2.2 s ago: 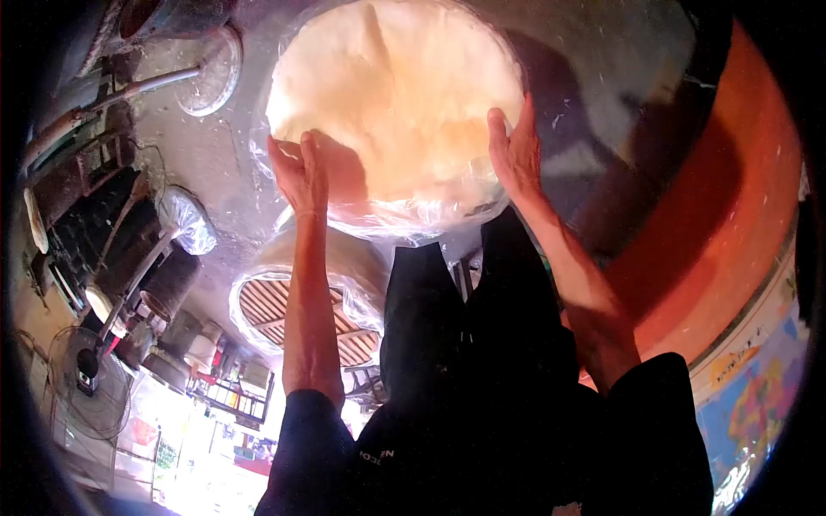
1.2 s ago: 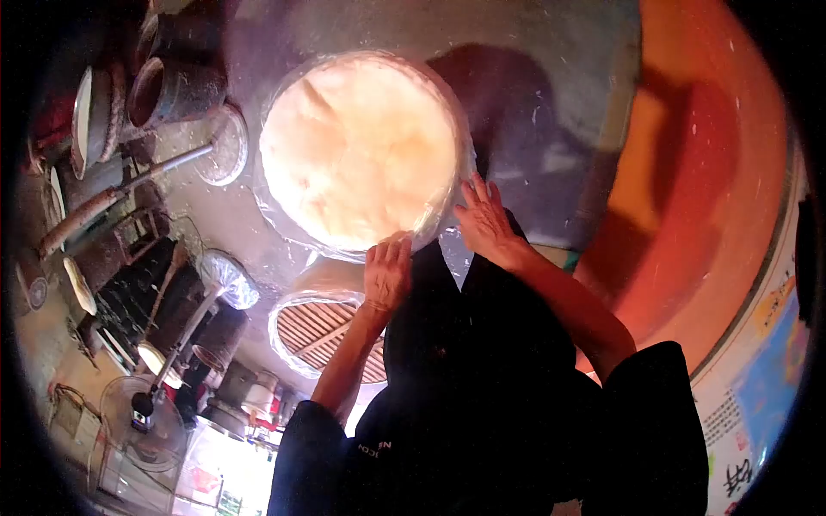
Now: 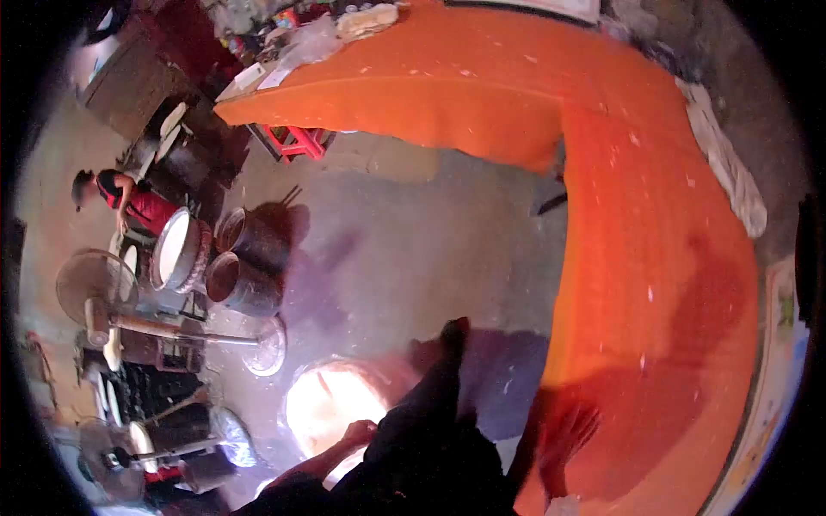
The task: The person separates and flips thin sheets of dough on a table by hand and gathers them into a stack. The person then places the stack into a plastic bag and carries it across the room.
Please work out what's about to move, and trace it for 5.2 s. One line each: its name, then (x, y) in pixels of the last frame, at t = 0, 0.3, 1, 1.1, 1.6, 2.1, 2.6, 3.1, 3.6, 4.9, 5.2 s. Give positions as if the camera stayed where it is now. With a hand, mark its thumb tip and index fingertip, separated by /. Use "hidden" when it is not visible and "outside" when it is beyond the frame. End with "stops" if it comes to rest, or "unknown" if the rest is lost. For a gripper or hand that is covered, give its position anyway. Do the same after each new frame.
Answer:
left hand: (379, 431)/(377, 430) (373, 349)/(377, 351) (328, 267)/(330, 270) (332, 268)/(337, 271) (324, 208)/(327, 212) (250, 189)/(253, 190) (249, 185)/(251, 186) (207, 169)/(209, 170) (196, 164)/(199, 165) (198, 109)/(199, 111) (192, 111)/(192, 113)
right hand: (543, 423)/(579, 405) (542, 357)/(569, 342) (455, 145)/(463, 148) (430, 115)/(437, 117) (373, 100)/(380, 101) (303, 95)/(310, 98) (246, 108)/(248, 108) (223, 114)/(225, 115) (204, 104)/(205, 103) (210, 92)/(212, 92) (188, 103)/(190, 104)

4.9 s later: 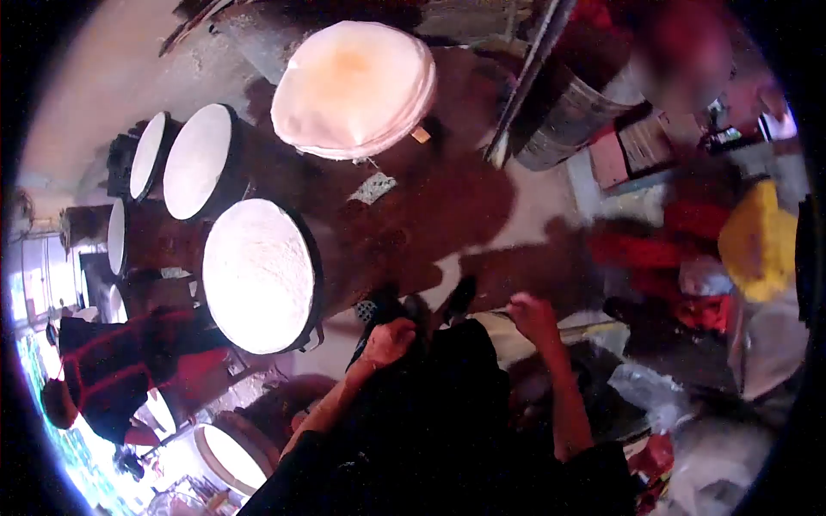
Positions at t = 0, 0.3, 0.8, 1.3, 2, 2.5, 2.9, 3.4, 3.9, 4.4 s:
stack of thin round dough sheets: (354, 89) (354, 89) (354, 89) (354, 89) (345, 83) (346, 85) (349, 83) (340, 94) (307, 296) (309, 460)
flat wooden stick: (421, 134) (421, 134) (421, 134) (416, 136) (402, 110) (402, 110) (402, 110) hidden hidden hidden
left hand: (412, 335)/(412, 327) (401, 280)/(399, 271) (374, 244)/(374, 242) (364, 165)/(385, 164) (300, 126)/(330, 107) (275, 139)/(303, 118) (254, 126)/(289, 100) (251, 163)/(279, 132) (305, 420)/(295, 384) outside/(335, 508)
right hand: (510, 306)/(514, 300) (441, 166)/(442, 168) (433, 134)/(441, 125) (410, 130)/(413, 141) (440, 58)/(423, 71) (426, 22)/(408, 38) (419, 27)/(404, 44) (415, 36)/(397, 46) (321, 178)/(307, 196) (251, 436)/(258, 427)

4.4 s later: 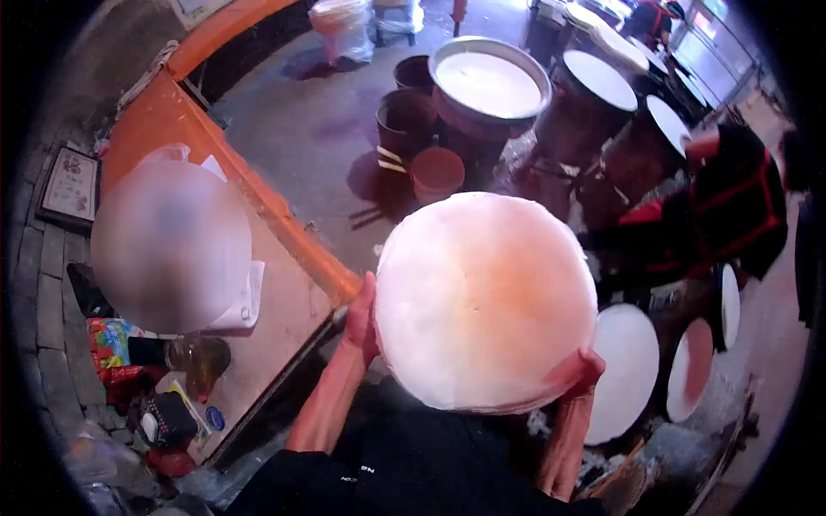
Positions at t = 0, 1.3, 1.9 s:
stack of thin round dough sheets: (485, 302) (295, 48) outside
left hand: (368, 271)/(411, 268) (240, 61)/(255, 62) (274, 4)/(286, 6)
right hand: (586, 351)/(568, 314) (323, 20)/(318, 32) outside

